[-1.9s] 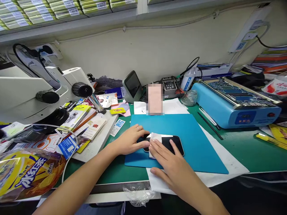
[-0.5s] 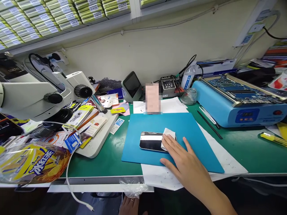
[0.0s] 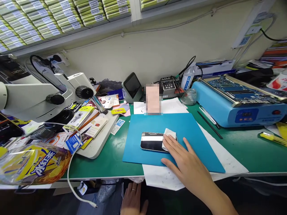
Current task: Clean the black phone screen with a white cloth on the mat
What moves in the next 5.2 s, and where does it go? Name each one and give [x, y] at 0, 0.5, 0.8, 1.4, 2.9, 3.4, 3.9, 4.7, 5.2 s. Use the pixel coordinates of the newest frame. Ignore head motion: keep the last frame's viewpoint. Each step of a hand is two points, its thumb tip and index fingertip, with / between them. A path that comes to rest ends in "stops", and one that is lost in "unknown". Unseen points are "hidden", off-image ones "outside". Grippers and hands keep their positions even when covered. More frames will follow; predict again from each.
white cleaning cloth: [169, 138] [169, 137] [169, 138] [169, 138] [169, 137] [169, 138] [168, 141] [187, 136] [188, 137]
left hand: [141, 200]/[140, 183] [141, 200]/[137, 183] [140, 198]/[136, 184] [139, 196]/[139, 185] [139, 198]/[137, 182] [144, 185]/[148, 172] [150, 152]/[148, 136] [148, 153]/[149, 130] [147, 151]/[146, 120]
right hand: [162, 159]/[161, 139] [162, 159]/[160, 138] [162, 159]/[161, 139] [162, 158]/[161, 139] [163, 158]/[161, 138] [162, 157]/[161, 139] [166, 155]/[162, 138] [190, 141]/[185, 130] [142, 140]/[144, 143]

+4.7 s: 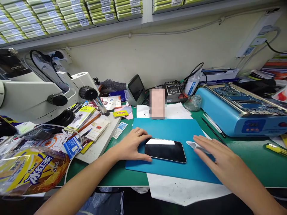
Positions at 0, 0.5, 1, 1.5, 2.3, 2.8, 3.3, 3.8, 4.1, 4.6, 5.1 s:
white cleaning cloth: [196, 146] [198, 148] [198, 148] [198, 148] [198, 148] [198, 148] [198, 148] [198, 148] [197, 148] [197, 148] [171, 149]
clear glass screen protector: [165, 149] hidden hidden hidden hidden hidden [160, 147] [164, 140] [164, 133] stops
left hand: [153, 162]/[154, 136] [151, 159]/[151, 126] [151, 158]/[150, 124] [152, 159]/[152, 125] [151, 160]/[153, 124] [151, 158]/[153, 124] [154, 157]/[154, 131] [152, 144]/[151, 130] [151, 142]/[148, 124] [151, 143]/[149, 126] [155, 162]/[152, 140]
right hand: [198, 151]/[191, 138] [147, 148]/[149, 151] [143, 142]/[146, 141] [139, 143]/[146, 140] [138, 144]/[146, 140] [140, 141]/[146, 140] [163, 151]/[162, 142] [179, 139]/[176, 141] [181, 134]/[176, 128] [192, 145]/[192, 138] [175, 155]/[171, 149]

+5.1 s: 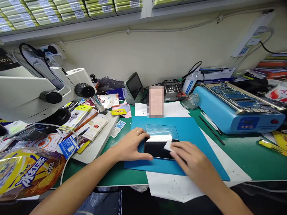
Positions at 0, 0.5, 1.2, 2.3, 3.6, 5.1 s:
white cleaning cloth: [170, 147] [161, 142] [153, 140] [160, 152] [162, 147] [151, 148]
left hand: [154, 160]/[152, 139] [153, 163]/[151, 139] [149, 143]/[152, 137] [147, 143]/[153, 136] stops
right hand: [175, 153]/[170, 147] [154, 168]/[157, 142] [145, 163]/[150, 139] [156, 181]/[154, 152] [156, 168]/[158, 146] [141, 172]/[144, 148]

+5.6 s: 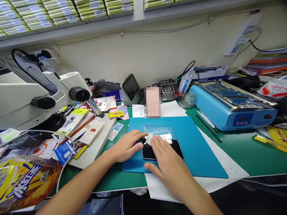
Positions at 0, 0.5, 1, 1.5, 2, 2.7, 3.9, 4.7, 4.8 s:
white cleaning cloth: [152, 140] [172, 147] [172, 153] [149, 153] [152, 144] [184, 141] [194, 139] stops
left hand: [144, 144]/[149, 135] [145, 144]/[149, 134] [145, 144]/[149, 135] [143, 143]/[147, 128] [143, 143]/[149, 130] [144, 143]/[149, 134] [152, 164]/[152, 138] [149, 167]/[153, 144] [149, 167]/[154, 145]
right hand: [144, 163]/[149, 139] [171, 174]/[170, 147] [171, 185]/[172, 152] [142, 193]/[146, 154] [151, 159]/[149, 144] [177, 135]/[173, 127] [164, 136]/[173, 133] [162, 139]/[172, 134] [162, 139]/[172, 133]

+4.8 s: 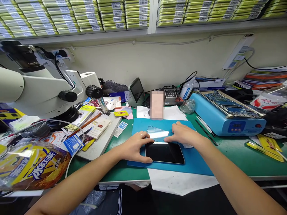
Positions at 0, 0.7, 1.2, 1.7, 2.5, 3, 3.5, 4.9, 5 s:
black smartphone: [165, 152] [162, 150] [160, 147] stops
clear glass screen protector: [161, 133] [160, 133] [160, 141] [160, 144] stops
left hand: [152, 162]/[156, 143] [151, 158]/[154, 139] [151, 144]/[149, 130] [152, 152]/[153, 135] [151, 155]/[151, 135] [151, 155]/[149, 134] [151, 154]/[150, 135] [150, 157]/[150, 136] [150, 157]/[150, 136]
right hand: [164, 139]/[173, 135] [172, 130]/[172, 135] [176, 146]/[170, 145] [172, 153]/[167, 139] [171, 154]/[167, 143] [172, 154]/[166, 143] [171, 153]/[166, 141] stops

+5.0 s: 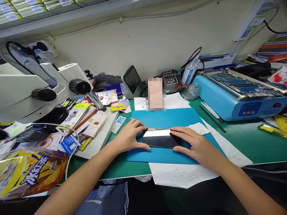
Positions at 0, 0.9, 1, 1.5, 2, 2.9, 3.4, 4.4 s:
white cleaning cloth: [199, 129] [199, 129] [192, 131] [187, 132] [172, 138] [174, 138] [173, 136] [162, 137]
left hand: [150, 151]/[150, 128] [152, 148]/[149, 129] [151, 147]/[149, 129] [151, 147]/[149, 129] [152, 146]/[149, 129] [152, 145]/[149, 130] [153, 150]/[149, 129] [153, 147]/[146, 131]
right hand: [174, 146]/[169, 132] [181, 138]/[177, 128] [190, 132]/[187, 124] [190, 130]/[187, 131] [175, 147]/[169, 136] [177, 145]/[170, 135] [177, 143]/[170, 132] [174, 139]/[162, 134]

